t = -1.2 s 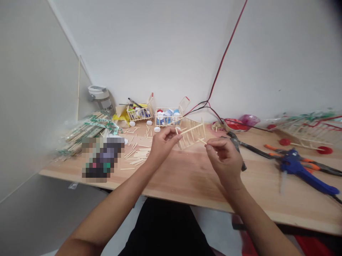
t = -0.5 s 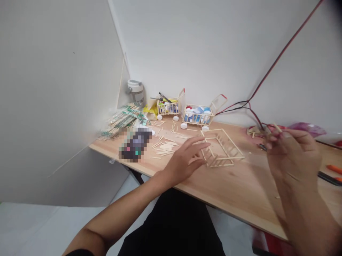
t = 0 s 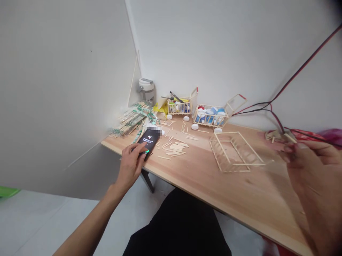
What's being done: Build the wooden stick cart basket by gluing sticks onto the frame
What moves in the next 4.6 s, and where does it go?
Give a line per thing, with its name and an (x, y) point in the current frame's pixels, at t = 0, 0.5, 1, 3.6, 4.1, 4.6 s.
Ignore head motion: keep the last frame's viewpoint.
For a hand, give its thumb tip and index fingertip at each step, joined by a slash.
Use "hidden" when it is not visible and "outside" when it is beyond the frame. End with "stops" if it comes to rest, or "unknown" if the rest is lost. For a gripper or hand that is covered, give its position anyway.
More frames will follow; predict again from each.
short wooden stick: (290, 138) (292, 139) (296, 139) hidden hidden (270, 132)
left hand: (143, 154)/(145, 143) (146, 150)/(145, 139) (203, 171)/(214, 163) (142, 148)/(145, 137) (146, 148)/(140, 132) (155, 151)/(150, 134)

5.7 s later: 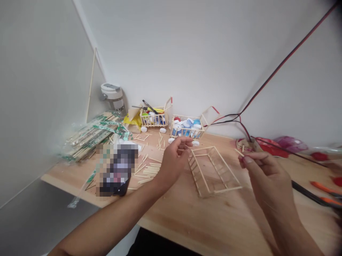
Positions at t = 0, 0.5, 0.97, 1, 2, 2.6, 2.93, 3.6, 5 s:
short wooden stick: (240, 154) (257, 149) (233, 139) (231, 138) (160, 136) (154, 137) hidden hidden hidden
left hand: (189, 151)/(193, 142) (212, 186)/(225, 189) (243, 249)/(241, 244) (244, 250)/(241, 244) (235, 250)/(244, 253) (233, 247)/(239, 249) (231, 247)/(237, 246) (235, 253)/(236, 252) (234, 243)/(238, 245)
right hand: (242, 158)/(245, 158) (256, 155)/(262, 154) unknown

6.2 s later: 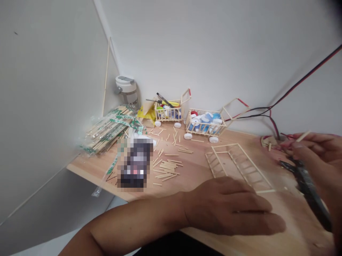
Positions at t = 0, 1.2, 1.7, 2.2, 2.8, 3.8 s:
short wooden stick: (302, 137) (278, 146) (283, 145) (266, 149) (262, 154) (259, 158)
left hand: (269, 225)/(276, 225) (234, 162)/(230, 171) (233, 161)/(215, 176) (232, 160)/(236, 154) (268, 160)/(265, 149) (253, 161)/(251, 160)
right hand: (287, 145)/(292, 141) (271, 147)/(278, 139) (274, 145)/(287, 140) (267, 146)/(266, 142) (268, 155)/(268, 155) (268, 159)/(260, 160)

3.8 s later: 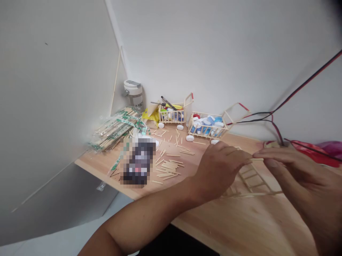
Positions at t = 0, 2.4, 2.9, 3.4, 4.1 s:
short wooden stick: (258, 159) (270, 162) (271, 162) (326, 158) outside
left hand: (252, 162)/(251, 161) (257, 163)/(253, 161) (257, 164)/(253, 162) (249, 156)/(249, 153) (240, 159)/(248, 161)

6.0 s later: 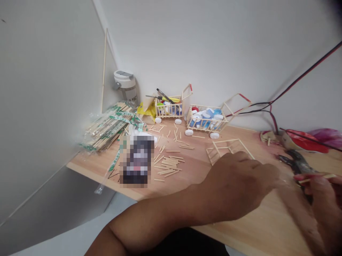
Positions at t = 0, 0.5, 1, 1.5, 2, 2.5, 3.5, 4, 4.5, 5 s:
wooden stick basket frame: (231, 151) (231, 151) (231, 151) (231, 151) (231, 151) (231, 151) (250, 158) (246, 156) (244, 155) (243, 155)
short wooden stick: hidden hidden hidden (315, 175) (315, 176) (312, 176) (341, 185) (252, 150) (249, 148) (248, 150)
left hand: (277, 184)/(269, 183) (241, 167)/(256, 167) (251, 167)/(252, 171) (268, 179)/(250, 183) (241, 158)/(240, 165) (225, 169)/(245, 172) (233, 152)/(231, 152) (230, 150)/(229, 152) stops

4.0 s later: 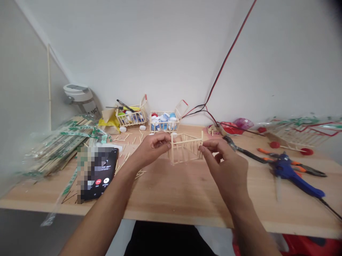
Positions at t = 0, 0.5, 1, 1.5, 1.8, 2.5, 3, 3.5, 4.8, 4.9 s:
left hand: (172, 145)/(173, 147) (172, 146)/(173, 147) (173, 147)/(175, 149) (173, 147)/(174, 149) (173, 147)/(174, 149) (170, 145)/(171, 146) (172, 146)/(174, 149) (173, 148)/(176, 150) (164, 142)/(179, 138) (170, 138)/(181, 135)
right hand: (202, 147)/(203, 146) (196, 146)/(198, 147) (195, 147)/(196, 149) (198, 148)/(198, 147) (206, 146)/(207, 143) (205, 147)/(205, 148) (199, 148)/(197, 149) stops

